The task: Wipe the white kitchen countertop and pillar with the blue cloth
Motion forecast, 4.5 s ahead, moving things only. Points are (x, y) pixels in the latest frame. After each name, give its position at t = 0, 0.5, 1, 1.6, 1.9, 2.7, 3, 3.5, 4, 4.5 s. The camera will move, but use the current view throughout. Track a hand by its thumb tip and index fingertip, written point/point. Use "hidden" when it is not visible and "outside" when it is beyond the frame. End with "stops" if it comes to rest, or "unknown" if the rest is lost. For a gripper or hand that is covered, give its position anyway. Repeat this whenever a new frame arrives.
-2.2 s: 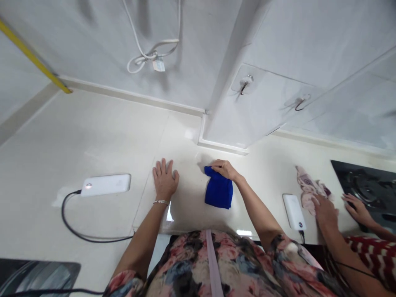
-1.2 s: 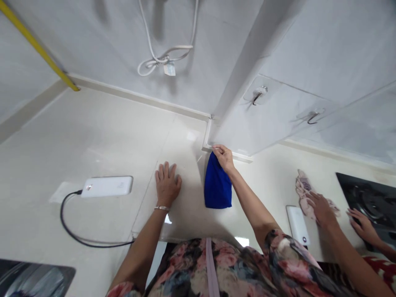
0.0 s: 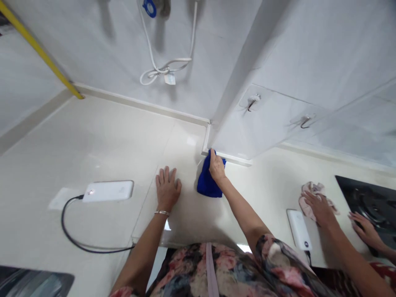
right hand: (212, 163)/(209, 149) (212, 162)/(207, 149) (196, 161)/(195, 149) (191, 161)/(190, 148) (203, 162)/(203, 151) (216, 162)/(220, 169) (207, 155)/(206, 155) (207, 153)/(207, 151) (211, 155)/(210, 152) (207, 153)/(207, 153)

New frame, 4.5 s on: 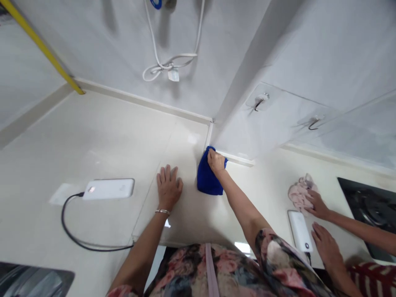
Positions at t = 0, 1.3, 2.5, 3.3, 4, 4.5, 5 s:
blue cloth: (209, 175) hidden (230, 172) (236, 174) (239, 174) (234, 175) (229, 175)

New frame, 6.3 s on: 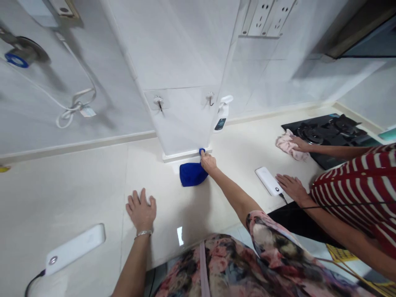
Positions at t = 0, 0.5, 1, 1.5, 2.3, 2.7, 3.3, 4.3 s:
blue cloth: (193, 173) (204, 169) (207, 166) (208, 165) (196, 172) (201, 170) (200, 170) (181, 184)
right hand: (204, 159)/(202, 151) (214, 153)/(212, 146) (213, 149)/(209, 142) (214, 151)/(210, 143) (200, 160)/(197, 152) (212, 157)/(211, 150) (210, 155)/(209, 150) (180, 166)/(180, 157)

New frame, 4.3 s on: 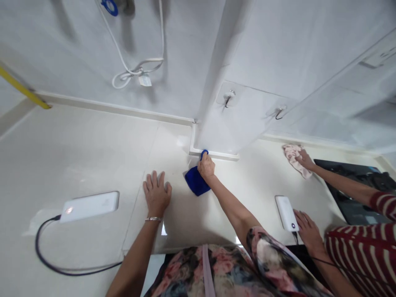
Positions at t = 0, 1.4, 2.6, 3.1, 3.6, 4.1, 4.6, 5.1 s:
blue cloth: (197, 180) (202, 187) (203, 187) (213, 182) (206, 182) (216, 203) (204, 199) (215, 207)
left hand: (168, 184)/(163, 173) (166, 184)/(162, 174) (188, 190)/(182, 180) (196, 180)/(192, 176) (192, 172)/(190, 167) (201, 186)/(195, 179) (178, 187)/(179, 184) (201, 226)/(205, 221)
right hand: (202, 162)/(205, 152) (218, 171)/(216, 166) (208, 177)/(202, 172) (240, 168)/(231, 158) (243, 169)/(234, 158) (240, 160)/(235, 149) (213, 169)/(208, 168) (242, 195)/(236, 193)

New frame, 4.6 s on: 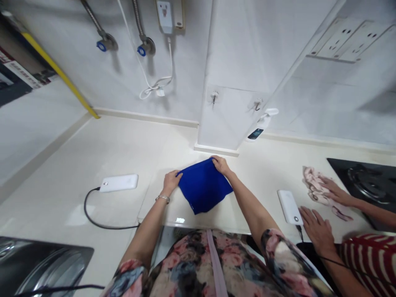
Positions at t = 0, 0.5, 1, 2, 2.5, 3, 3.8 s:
blue cloth: (204, 186) (212, 191) (214, 195) (217, 177) (215, 180) (199, 161) (236, 166)
left hand: (183, 174)/(183, 173) (199, 206)/(203, 203) (198, 203)/(201, 199) (167, 177)/(162, 169) stops
right hand: (212, 160)/(208, 160) (237, 181)/(231, 180) (230, 183)/(231, 178) (203, 172)/(202, 167) (204, 177)/(209, 167) (185, 156)/(185, 152) (223, 163)/(221, 157)

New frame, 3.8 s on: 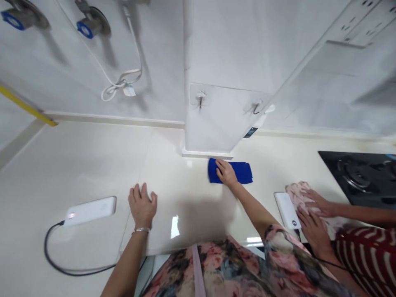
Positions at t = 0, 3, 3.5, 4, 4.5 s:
blue cloth: (231, 172) (197, 165) (190, 166) (193, 167) (182, 170)
right hand: (217, 169)/(214, 162) (175, 158)/(176, 150) (194, 166)/(193, 155) (203, 170)/(204, 167) (184, 156)/(188, 151)

